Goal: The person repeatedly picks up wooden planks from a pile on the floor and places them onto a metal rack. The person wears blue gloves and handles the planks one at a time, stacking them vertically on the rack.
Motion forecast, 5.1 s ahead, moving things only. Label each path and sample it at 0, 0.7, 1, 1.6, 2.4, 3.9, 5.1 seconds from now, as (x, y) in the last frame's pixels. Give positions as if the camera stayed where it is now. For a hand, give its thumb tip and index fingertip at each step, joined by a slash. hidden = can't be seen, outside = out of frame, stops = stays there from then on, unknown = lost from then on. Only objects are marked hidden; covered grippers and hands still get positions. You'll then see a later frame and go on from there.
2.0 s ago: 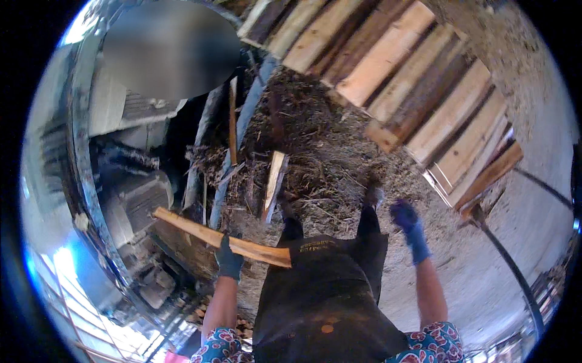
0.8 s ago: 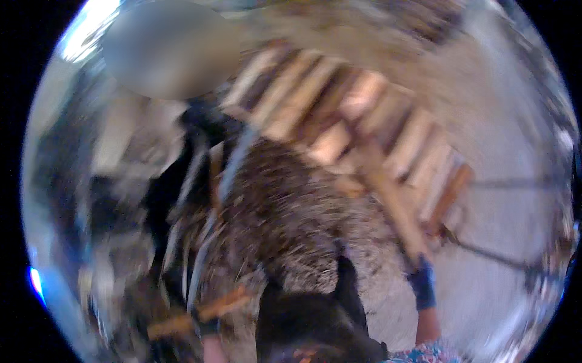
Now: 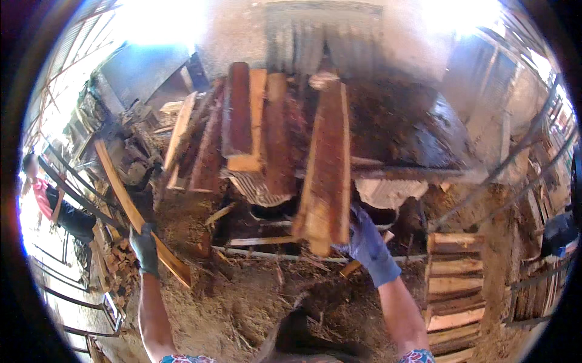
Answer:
long thin orange wood slab: (138, 218) (157, 163) stops
bundle of wide bark-edged planks: (326, 163) (326, 205) (320, 208) (387, 262) (436, 351) hidden hidden
bundle of knotted bark-edged planks: hidden hidden hidden hidden hidden (331, 122) (333, 165)
left hand: (144, 222)/(142, 220) (316, 211)/(301, 171) (327, 229)/(308, 194) (371, 267)/(374, 272) (448, 360)/(455, 346) (194, 119)/(190, 115) (261, 162)/(272, 164)
right hand: (367, 225)/(353, 213) (315, 276)/(324, 255) (328, 254)/(331, 233) (409, 332)/(397, 318) outside (280, 111)/(303, 100) (344, 189)/(346, 180)

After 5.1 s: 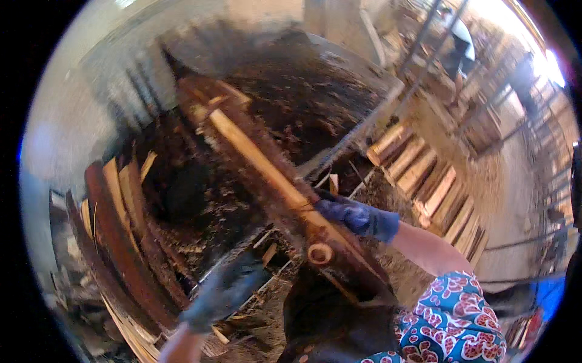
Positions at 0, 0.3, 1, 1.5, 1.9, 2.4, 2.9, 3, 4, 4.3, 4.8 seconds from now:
bundle of knotted bark-edged planks: (277, 186) (318, 219) (448, 216) hidden hidden hidden hidden hidden (472, 251) (472, 251) hidden
wood slab with rough bark back: hidden hidden (447, 187) (416, 168) (238, 226) (169, 243) stops
bundle of dark bark-edged planks: hidden hidden hidden hidden (295, 134) (293, 149) (294, 164) (298, 169) (350, 186) (436, 180) (507, 228)
reddish bark offcut: hidden hidden hidden hidden hidden (250, 168) (239, 201) (202, 218) hidden hidden hidden
narrow pale wood slab: hidden hidden hidden hidden hidden hidden hidden hidden hidden (400, 150) (505, 213)
left hand: (235, 264)/(241, 250) (320, 222)/(328, 217) (456, 175)/(446, 172) (428, 155)/(419, 155) (251, 150)/(214, 153) (249, 165)/(220, 153) (245, 203)/(212, 184) (220, 220)/(187, 200) (347, 225)/(330, 219) (434, 202)/(423, 193) (502, 222)/(499, 224)
right hand: (326, 209)/(310, 195) (376, 233)/(358, 215) (467, 221)/(463, 218) (459, 216)/(457, 214) (404, 202)/(393, 201) (342, 198)/(322, 194) (360, 204)/(334, 210) (363, 212)/(339, 214) (374, 194)/(350, 196) (449, 193)/(434, 188) (507, 234)/(507, 238)

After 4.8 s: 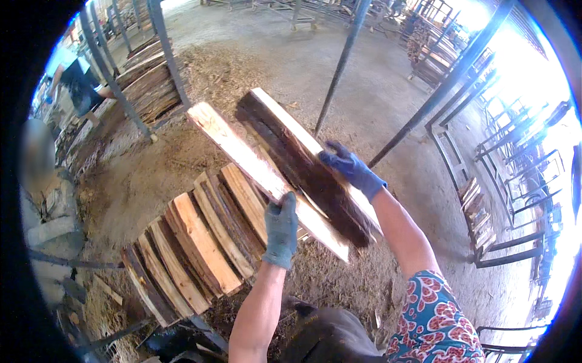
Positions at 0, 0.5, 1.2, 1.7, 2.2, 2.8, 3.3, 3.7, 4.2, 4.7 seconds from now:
bundle of dark bark-edged planks: (309, 168) (301, 190) (301, 190) (301, 190) (301, 190) (301, 190) (301, 190) (301, 190) hidden hidden
narrow pale wood slab: (268, 181) outside hidden hidden hidden hidden hidden hidden hidden hidden
bundle of striped bark-edged planks: hidden hidden hidden hidden hidden hidden (227, 356) (300, 210) hidden hidden
thin curved wood slab: hidden hidden hidden hidden hidden outside (186, 341) outside hidden hidden
left hand: (289, 198)/(292, 203) (202, 362)/(199, 354) unknown
right hand: (323, 160)/(329, 148) (306, 325)/(298, 321) unknown

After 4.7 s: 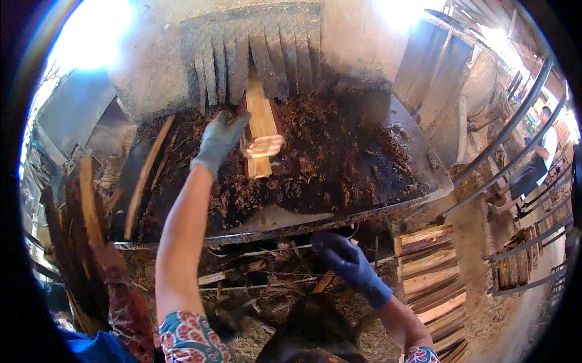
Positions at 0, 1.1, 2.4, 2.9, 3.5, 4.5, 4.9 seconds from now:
bundle of pale planks: (262, 127) (353, 245) (446, 351) stops
narrow yellow plank: (259, 166) (259, 166) (259, 166) (259, 166) (259, 166) (225, 234) (135, 158)
orange wood strip: (325, 280) (325, 280) (325, 280) (344, 262) (273, 309) (159, 228) (117, 166)
dark bark strip: hidden hidden (366, 288) (351, 279) (350, 301) (274, 269) (218, 229)
left hand: (241, 119)/(231, 113) (352, 302)/(338, 292) (314, 307)/(306, 299) (308, 290)/(300, 272) (255, 352)/(235, 338) (213, 312)/(215, 299) (120, 214)/(116, 197)
right hand: (328, 250)/(321, 233) (380, 344)/(378, 325) (351, 330)/(352, 324) (332, 289)/(348, 288) (340, 319)/(337, 315) (232, 297)/(228, 286) (136, 216)/(139, 205)

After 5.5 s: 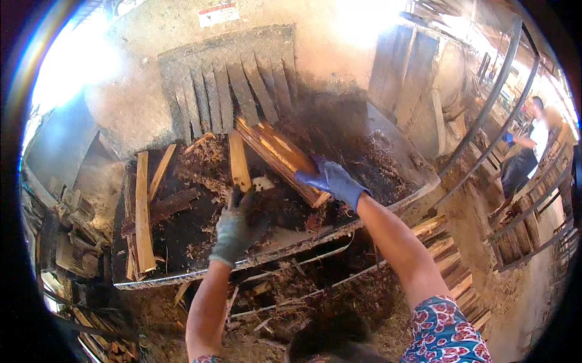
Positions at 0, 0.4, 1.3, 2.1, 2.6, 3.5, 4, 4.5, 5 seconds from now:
bundle of patchy bark-edged planks: (282, 162) (286, 184) (312, 247) (467, 309) (466, 351) stops
thin yellow knotty slab: (239, 163) (239, 163) (260, 203) (473, 259) (485, 313) (395, 284) (196, 176) (146, 202) (146, 202)
narrow bark-edged plank: hidden hidden hidden hidden hidden hidden (298, 142) (298, 142) (276, 152)
left hand: (259, 222)/(250, 196) (192, 242)/(174, 220) (282, 269)/(262, 248) (444, 328)/(446, 321) (458, 337)/(461, 336) (410, 290)/(408, 283) (254, 298)/(254, 286) (225, 196)/(207, 177) (283, 210)/(252, 187)
right hand: (298, 178)/(313, 162) (312, 226)/(328, 197) (329, 313)/(346, 260) (456, 339)/(460, 321) (462, 358)/(466, 360) (429, 360)/(428, 360) (400, 314)/(395, 312) (361, 210)/(361, 193) (300, 184)/(299, 171)

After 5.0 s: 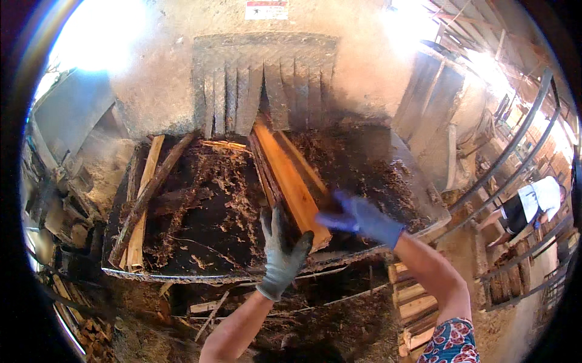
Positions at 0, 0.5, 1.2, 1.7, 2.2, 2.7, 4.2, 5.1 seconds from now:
bundle of orange planks: (289, 186) (290, 230) (373, 315) (445, 359) hidden hidden hidden (440, 354)
narrow bark-edged plank: (307, 172) (313, 214) (396, 318) (447, 357) hidden hidden hidden (440, 354)
pale slab with dark bark back: hidden hidden (358, 318) (449, 320) (335, 281) (179, 191) (176, 208) hidden
bundle of pale knotty planks: hidden (262, 135) (262, 135) (262, 135) (262, 135) (262, 135) (279, 182) (299, 282)
left hand: (306, 236)/(276, 206) (285, 276)/(283, 264) (357, 340)/(351, 321) (434, 349)/(434, 340) (344, 319)/(334, 301) (219, 180)/(195, 148) (279, 240)/(274, 232) (352, 331)/(347, 320)
right hand: (325, 210)/(323, 195) (326, 277)/(323, 255) (401, 332)/(380, 321) (448, 362)/(444, 362) (382, 362)/(378, 362) (373, 329)/(367, 321) (313, 228)/(304, 216) (371, 350)/(363, 325)

